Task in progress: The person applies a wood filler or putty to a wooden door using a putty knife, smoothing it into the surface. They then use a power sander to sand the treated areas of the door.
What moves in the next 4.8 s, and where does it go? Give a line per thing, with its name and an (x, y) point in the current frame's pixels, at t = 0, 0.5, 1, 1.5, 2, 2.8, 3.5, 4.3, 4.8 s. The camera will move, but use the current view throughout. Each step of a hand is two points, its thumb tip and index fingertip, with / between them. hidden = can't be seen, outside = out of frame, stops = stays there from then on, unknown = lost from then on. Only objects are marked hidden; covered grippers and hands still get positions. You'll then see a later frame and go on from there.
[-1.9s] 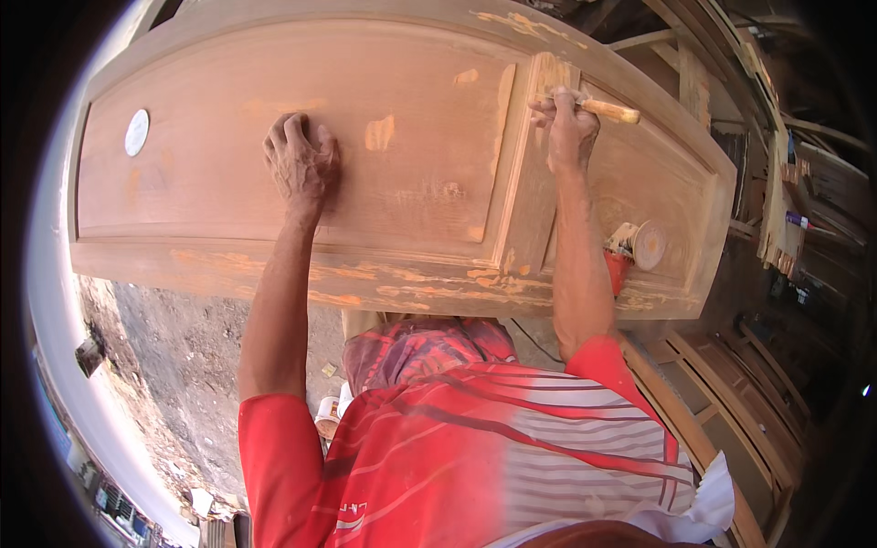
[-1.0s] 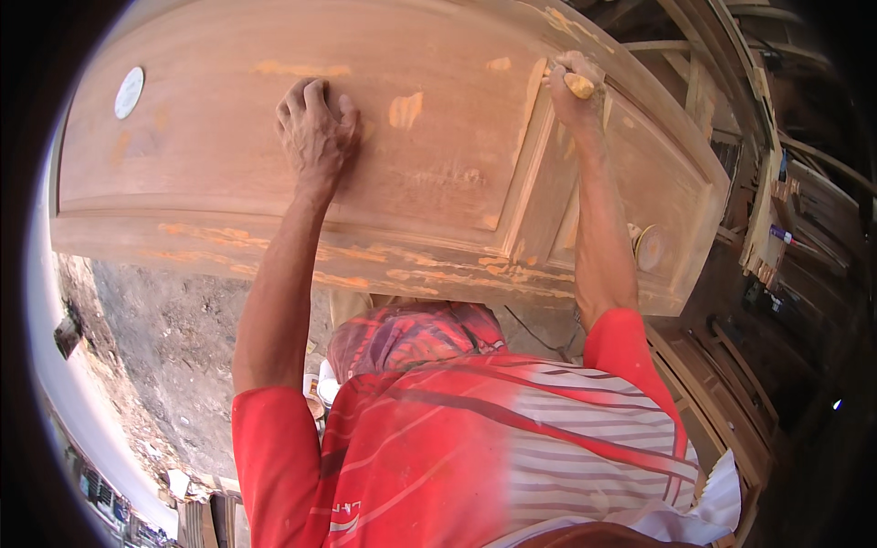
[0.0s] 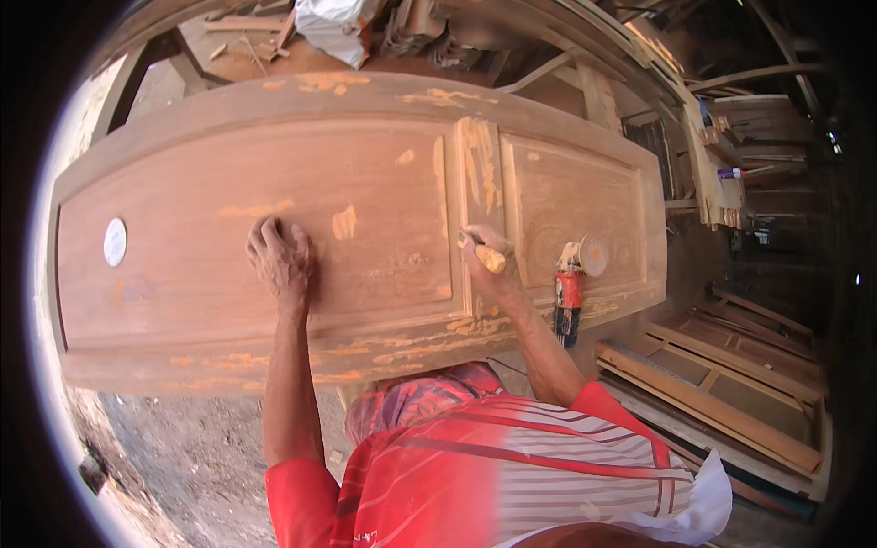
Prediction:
putty knife with wooden handle: (478, 249) (489, 281) (502, 253) (487, 267) (478, 242) (383, 404) (255, 404) (164, 460) (141, 477)
left hand: (294, 228)/(275, 219) (287, 236)/(274, 227) (302, 239)/(279, 220) (256, 340)/(232, 331) (297, 419)/(286, 414) (332, 452)/(326, 446) unknown
right hand: (471, 241)/(470, 234) (482, 266)/(480, 249) (489, 242)/(482, 230) (475, 254)/(479, 231) (470, 241)/(470, 223) (366, 401)/(354, 394) (242, 413)/(244, 402) (155, 447)/(151, 439) unknown

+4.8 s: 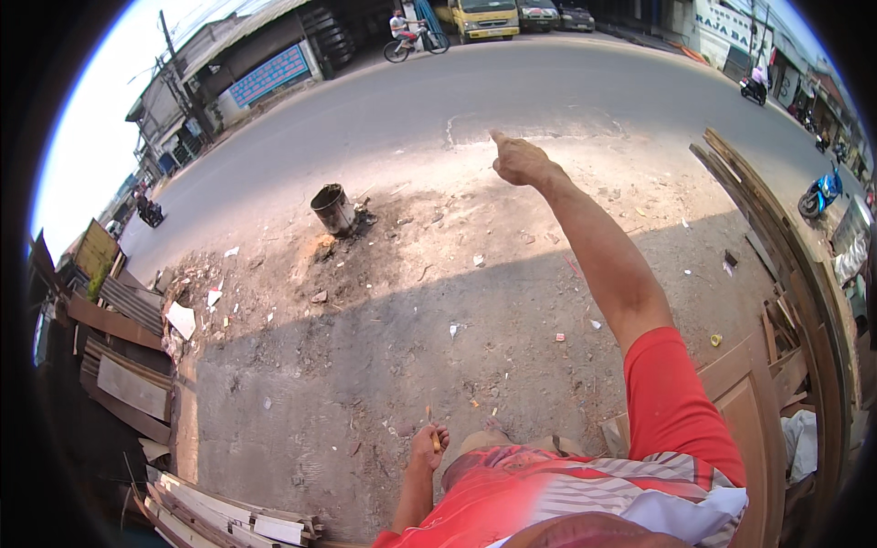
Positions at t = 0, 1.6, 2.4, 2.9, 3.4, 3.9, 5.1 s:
putty knife with wooden handle: (433, 432) (452, 213) (494, 178) (515, 160) (526, 172) (533, 137) (556, 166)
left hand: (431, 425)/(436, 422) (457, 214)/(456, 215) (520, 203)/(521, 204) (522, 163)/(523, 164) (532, 175)/(532, 177) (537, 139)/(536, 144) (560, 161)/(564, 171)
right hand: (501, 157)/(496, 132) (570, 62)/(573, 56) (607, 188)/(604, 185) (620, 239)/(624, 240) (615, 233)/(620, 238) (642, 56)/(651, 55) (581, 175)/(590, 176)

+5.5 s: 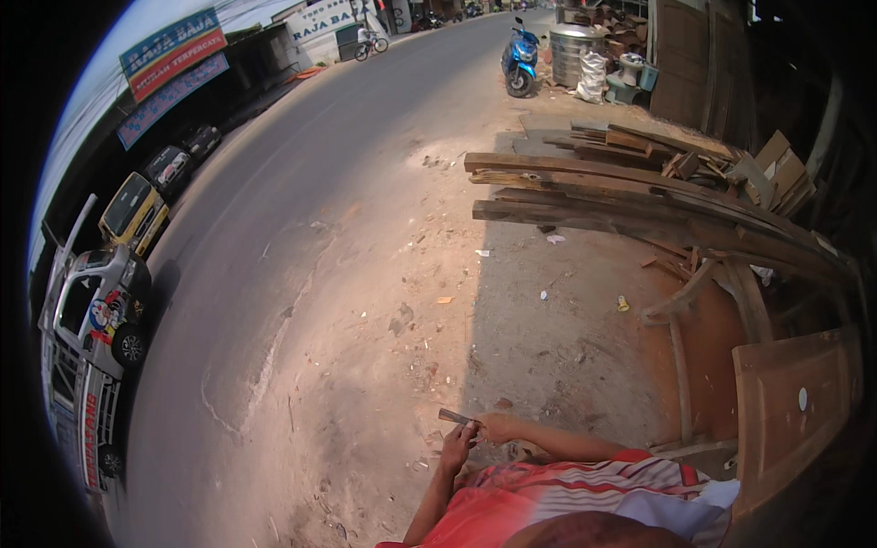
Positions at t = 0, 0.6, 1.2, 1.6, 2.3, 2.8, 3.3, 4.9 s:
putty knife with wooden handle: (466, 421) (575, 509) outside (722, 533) (753, 508) (766, 497) (764, 495) (772, 487)
left hand: (468, 423)/(474, 427) (438, 524)/(433, 525) (481, 540)/(483, 543) (585, 528)/(580, 525) (679, 471)/(665, 471) (728, 442)/(718, 438) (711, 440)/(694, 446) (720, 438)/(702, 446)
right hand: (477, 429)/(473, 422) (613, 535)/(616, 534) outside (713, 544)/(715, 540) (749, 514)/(745, 516) (764, 502)/(760, 506) (762, 501)/(757, 507) (778, 490)/(768, 497)

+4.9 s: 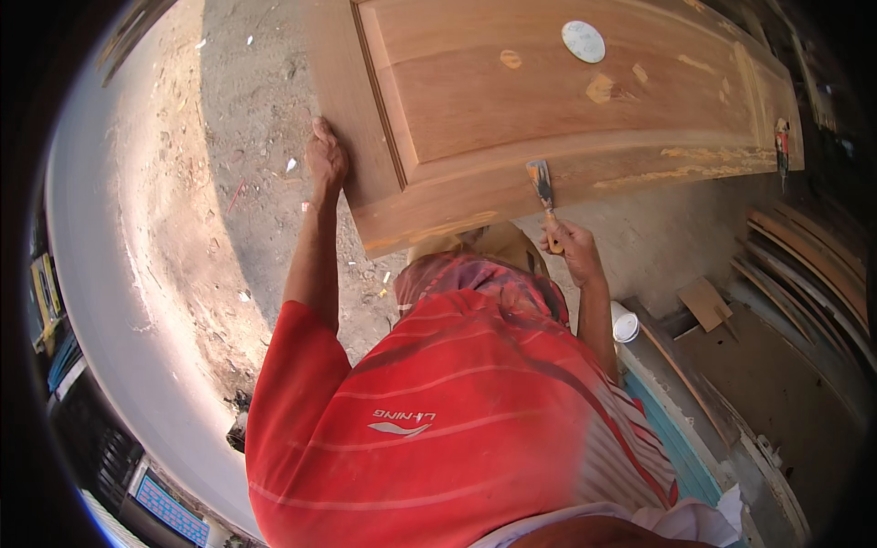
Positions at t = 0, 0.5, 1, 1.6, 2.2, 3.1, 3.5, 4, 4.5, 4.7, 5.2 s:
putty knife with wooden handle: (548, 207) (580, 192) (639, 175) (638, 183) (661, 178) (674, 173) (674, 171) (672, 177) (679, 173) stops
left hand: (320, 114)/(334, 129) (455, 118)/(417, 89) (431, 113)/(394, 99) (436, 115)/(398, 107) (518, 132)/(481, 114) (529, 140)/(506, 120) (528, 142)/(507, 120) (531, 144)/(511, 121) (530, 142)/(509, 120) (532, 143)/(510, 121) (529, 123)/(498, 110)
right hand: (561, 219)/(546, 225) (599, 207)/(583, 214) (652, 196)/(638, 198) (654, 202)/(640, 203) (671, 199)/(656, 198) (681, 192)/(669, 195) (681, 190)/(669, 193) (683, 194)/(671, 200) (685, 194)/(673, 199) (678, 195)/(669, 200) (687, 189)/(675, 192)

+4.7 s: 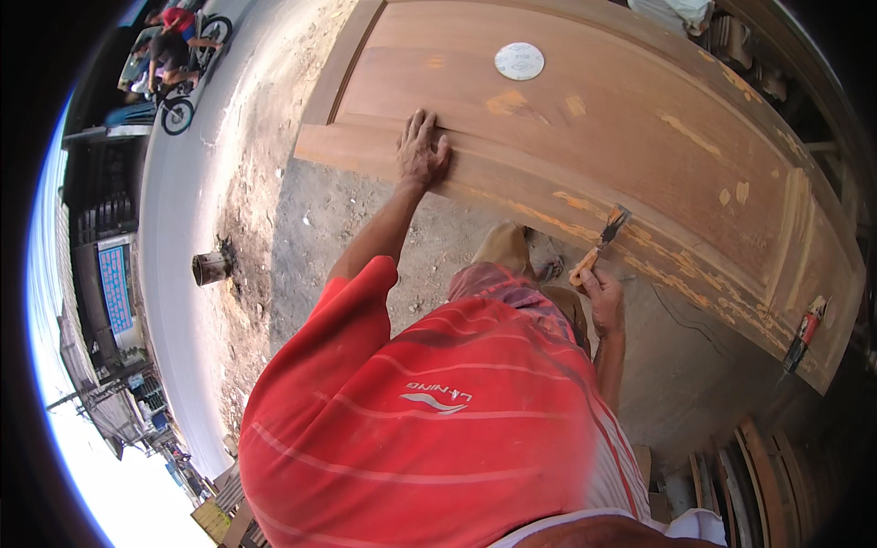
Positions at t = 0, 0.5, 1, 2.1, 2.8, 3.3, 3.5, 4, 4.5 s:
putty knife with wooden handle: (602, 244) (598, 242) (589, 237) (431, 68) (416, 69) (415, 68) (413, 68) (415, 69) (404, 68)
left hand: (444, 139)/(432, 114) (453, 125)/(433, 105) (407, 92)/(385, 79) (344, 100)/(321, 97) stops
right hand: (585, 271)/(577, 275) (594, 263)/(583, 265) (583, 260)/(577, 258) (427, 70)/(428, 68) (414, 71)/(405, 64) (414, 71)/(404, 63) (412, 71)/(401, 62) (414, 71)/(404, 63) (407, 68)/(395, 64)

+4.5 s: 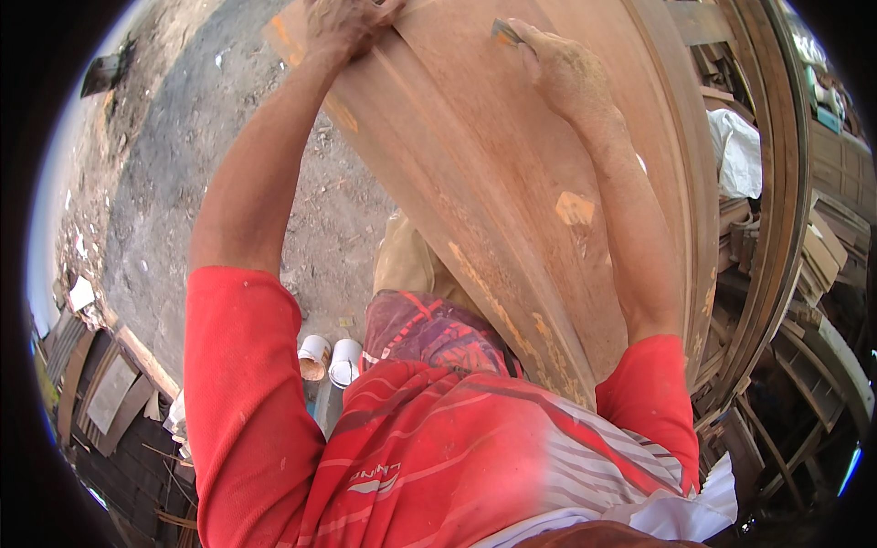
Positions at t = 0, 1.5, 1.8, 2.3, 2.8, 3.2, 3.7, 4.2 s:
putty knife with wooden handle: (521, 41) (515, 26) (514, 26) (512, 24) (509, 24) (550, 39) (519, 161) (532, 132)
right hand: (525, 46)/(516, 22) (511, 29)/(505, 10) (513, 30)/(508, 9) (509, 27)/(503, 4) (514, 26)/(500, 11) (551, 49)/(550, 18) (521, 166)/(518, 156) (532, 136)/(534, 126)

